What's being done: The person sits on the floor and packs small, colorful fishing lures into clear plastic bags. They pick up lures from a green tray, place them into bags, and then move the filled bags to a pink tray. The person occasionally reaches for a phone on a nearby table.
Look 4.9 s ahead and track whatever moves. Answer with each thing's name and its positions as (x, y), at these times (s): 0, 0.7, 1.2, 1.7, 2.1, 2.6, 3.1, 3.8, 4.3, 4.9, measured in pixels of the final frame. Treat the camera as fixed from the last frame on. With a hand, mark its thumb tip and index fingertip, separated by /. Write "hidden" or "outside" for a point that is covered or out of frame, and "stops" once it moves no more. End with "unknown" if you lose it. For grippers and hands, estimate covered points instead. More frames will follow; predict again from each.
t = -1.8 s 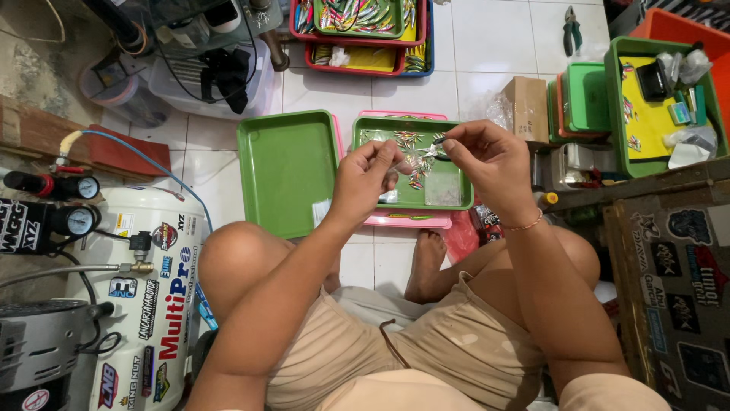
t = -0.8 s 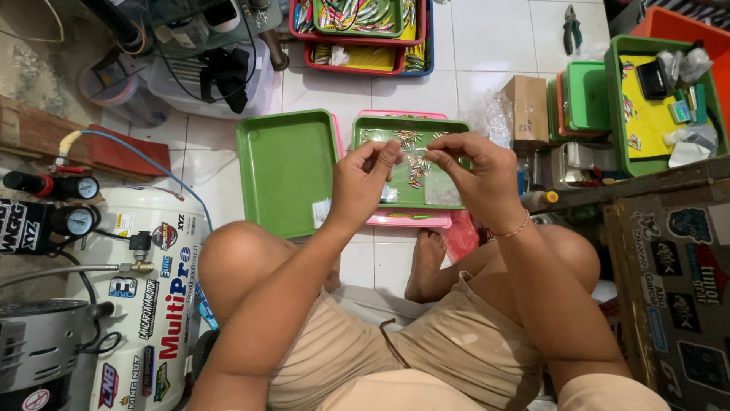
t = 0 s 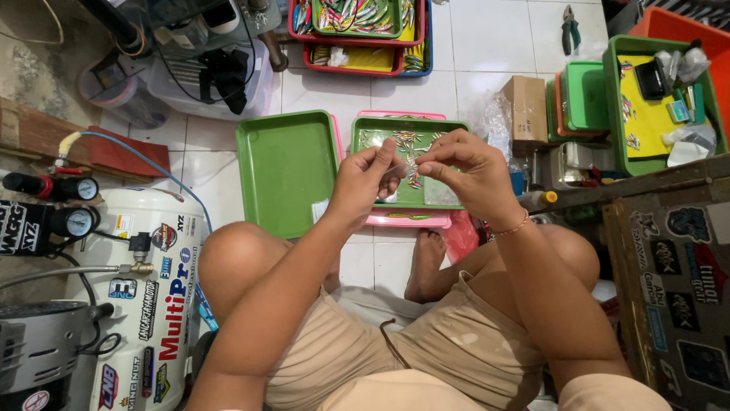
small clear plastic bag: (403, 168) (397, 176) (408, 163) (411, 161) (413, 162) (409, 164) (412, 164) (424, 168) (425, 164) (422, 151)
left hand: (390, 140)/(403, 165) (382, 136)/(404, 166) (415, 163)/(418, 149) (415, 164)/(416, 151) (412, 163)/(414, 150) (398, 147)/(419, 145) (403, 154)/(408, 152) (420, 171)/(420, 173) (426, 181)/(425, 178) (417, 173)/(419, 170)
right hand: (419, 166)/(422, 155) (415, 171)/(414, 167) (427, 156)/(424, 154) (428, 162)/(428, 149) (437, 151)/(435, 149) (425, 165)/(425, 151) (427, 167)/(429, 150) (435, 155)/(441, 157) (431, 159)/(438, 154) (427, 165)/(439, 128)

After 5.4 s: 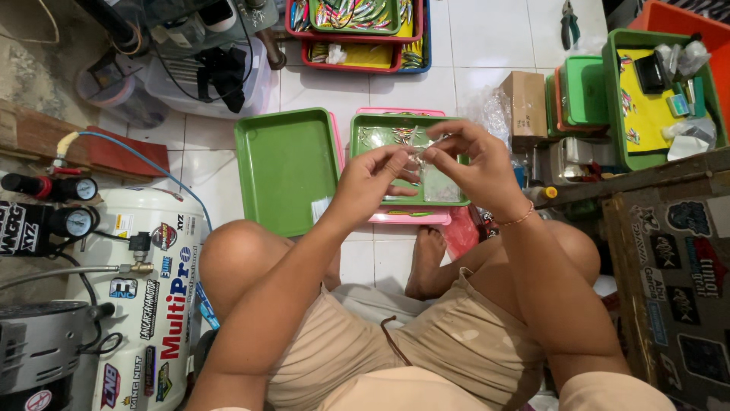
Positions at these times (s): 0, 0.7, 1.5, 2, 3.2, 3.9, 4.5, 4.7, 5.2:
small clear plastic bag: (417, 153) (371, 156) (334, 207) hidden (325, 210) stops
small clear plastic bag: hidden hidden hidden hidden (367, 189) (373, 145) (387, 192) (410, 169) (411, 169)
left hand: (404, 152)/(415, 150) (373, 148)/(372, 143) (337, 203)/(330, 185) (351, 154)/(336, 141) (335, 121)/(333, 106) (343, 128)/(327, 109) (357, 132)/(388, 157) (391, 149)/(410, 172) (408, 171)/(428, 180)
right hand: (427, 154)/(429, 131) (426, 140)/(425, 134) (414, 149)/(412, 145) (356, 211)/(359, 189) (371, 194)/(369, 191) (380, 144)/(381, 151) (399, 196)/(406, 200) (417, 172)/(421, 152) (419, 169)/(413, 169)

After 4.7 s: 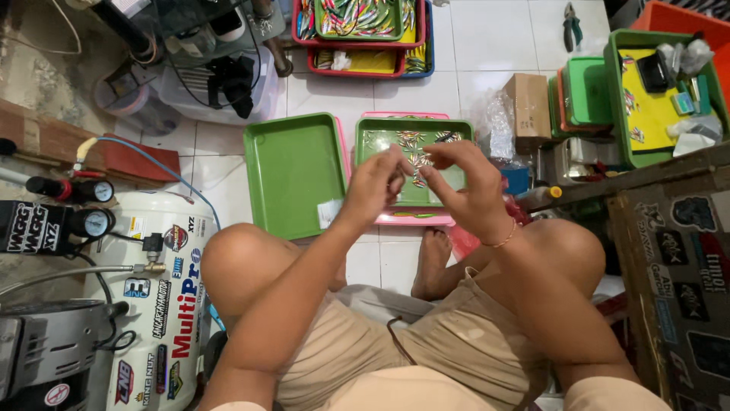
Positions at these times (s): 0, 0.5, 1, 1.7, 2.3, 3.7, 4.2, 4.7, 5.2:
small clear plastic bag: (413, 167) (414, 166) (421, 176) (415, 173) (371, 115) (318, 95) (348, 108) (415, 164) (413, 167)
tiny fishing lure: hidden hidden hidden hidden hidden hidden (391, 70) (436, 133) (426, 154)
left hand: (394, 148)/(413, 170) (411, 169)/(430, 177) (423, 169)/(433, 191) (419, 173)/(421, 194) (365, 121)/(369, 114) (303, 102)/(307, 91) (333, 116)/(341, 111) (392, 153)/(409, 156) (391, 156)/(411, 160)
right hand: (419, 169)/(423, 149) (421, 165)/(415, 165) (424, 181)/(424, 177) (409, 192)/(397, 185) (378, 120)/(377, 114) (385, 151)/(384, 152) (395, 69)/(396, 68) (443, 134)/(444, 127) (433, 146)/(433, 138)

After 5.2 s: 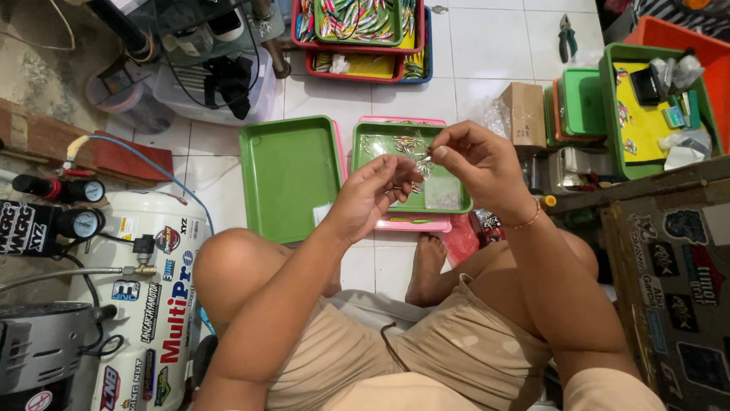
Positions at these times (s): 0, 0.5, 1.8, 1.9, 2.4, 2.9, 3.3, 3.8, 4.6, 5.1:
small clear plastic bag: (413, 170) (404, 169) (411, 171) (411, 171) (411, 172) (391, 159) (331, 171) (331, 206) (331, 213) (331, 213)
small clear plastic bag: hidden hidden hidden hidden hidden hidden hidden (366, 194) (367, 176) (371, 159)
tiny fishing lure: (427, 158) (419, 160) (417, 165) (416, 168) (412, 178) (393, 166) hidden hidden hidden hidden
left hand: (391, 159)/(411, 163) (388, 158)/(410, 164) (397, 164)/(417, 167) (397, 165)/(417, 166) (399, 166)/(415, 155) (392, 155)/(397, 145) (340, 165)/(335, 163) (325, 214)/(320, 193) (344, 163)/(341, 168) (364, 133)/(377, 137)
right hand: (434, 150)/(434, 142) (429, 157)/(429, 154) (428, 151)/(422, 142) (429, 150)/(423, 140) (426, 154)/(426, 126) (399, 150)/(405, 124) (393, 154)/(388, 135) (371, 216)/(370, 199) (369, 184)/(370, 170) (372, 181)/(371, 145)

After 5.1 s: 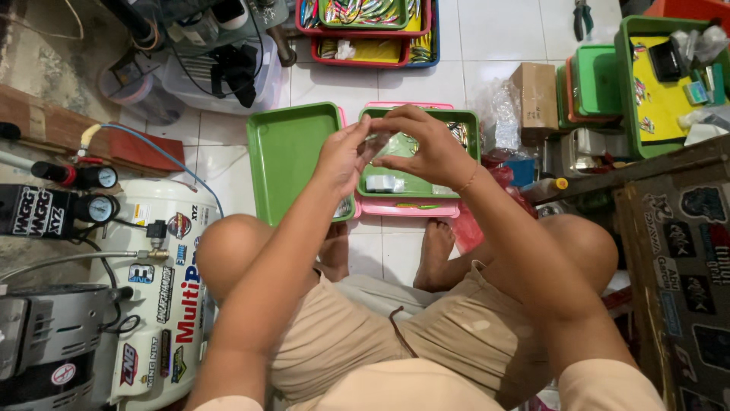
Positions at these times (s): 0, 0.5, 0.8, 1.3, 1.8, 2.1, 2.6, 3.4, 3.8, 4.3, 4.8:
small clear plastic bag: (374, 142) (379, 143) (396, 121) hidden hidden hidden hidden (408, 175) (399, 154) (385, 152) (386, 150)
left hand: (368, 115)/(381, 120) (380, 138)/(383, 136) (357, 128)/(358, 124) (346, 127)/(349, 119) (314, 119)/(315, 110) (309, 116)/(312, 109) (324, 119)/(328, 113) (403, 171)/(413, 167) (395, 152)/(410, 145) (381, 148)/(395, 140) (376, 145)/(398, 143)
right hand: (375, 163)/(374, 126) (384, 142)/(380, 127) (410, 117)/(411, 108) (390, 173)/(392, 165) (370, 239)/(360, 232) (381, 239)/(376, 236) (393, 248)/(382, 241) (410, 166)/(406, 158) (404, 146)/(402, 145) (391, 141)/(384, 136) (392, 148)/(391, 136)

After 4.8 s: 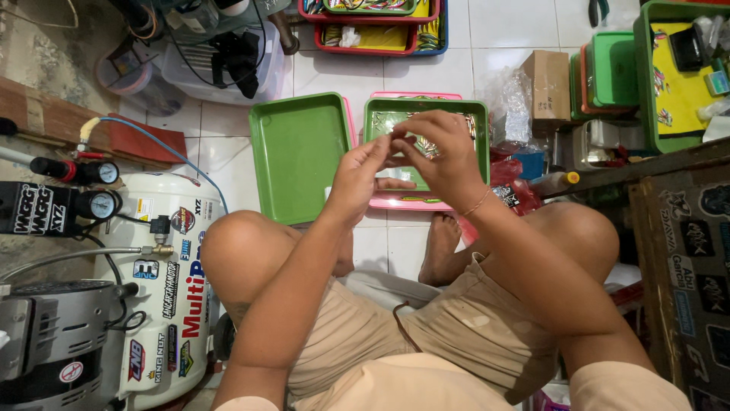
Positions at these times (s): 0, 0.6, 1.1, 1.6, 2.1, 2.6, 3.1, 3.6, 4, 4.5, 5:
small clear plastic bag: (394, 143) (398, 147) (395, 144) (402, 157) (401, 140) (331, 91) (320, 92) (317, 96) (320, 93) stops
left hand: (383, 137)/(405, 135) (395, 142)/(413, 141) (390, 141)/(408, 134) (394, 145)/(412, 171) (395, 138)/(409, 149) (317, 96)/(326, 93) (306, 103)/(314, 93) (304, 100)/(316, 92) (308, 99)/(317, 91) (310, 100)/(318, 92) (314, 101)/(321, 92)
right hand: (400, 140)/(399, 128) (403, 142)/(399, 128) (397, 137)/(397, 135) (404, 164)/(398, 160) (396, 151)/(396, 161) (386, 33)/(384, 44) (376, 126)/(377, 127) (392, 135)/(393, 132) (391, 149)/(392, 145) (390, 152)/(392, 147) (394, 137)/(398, 130)

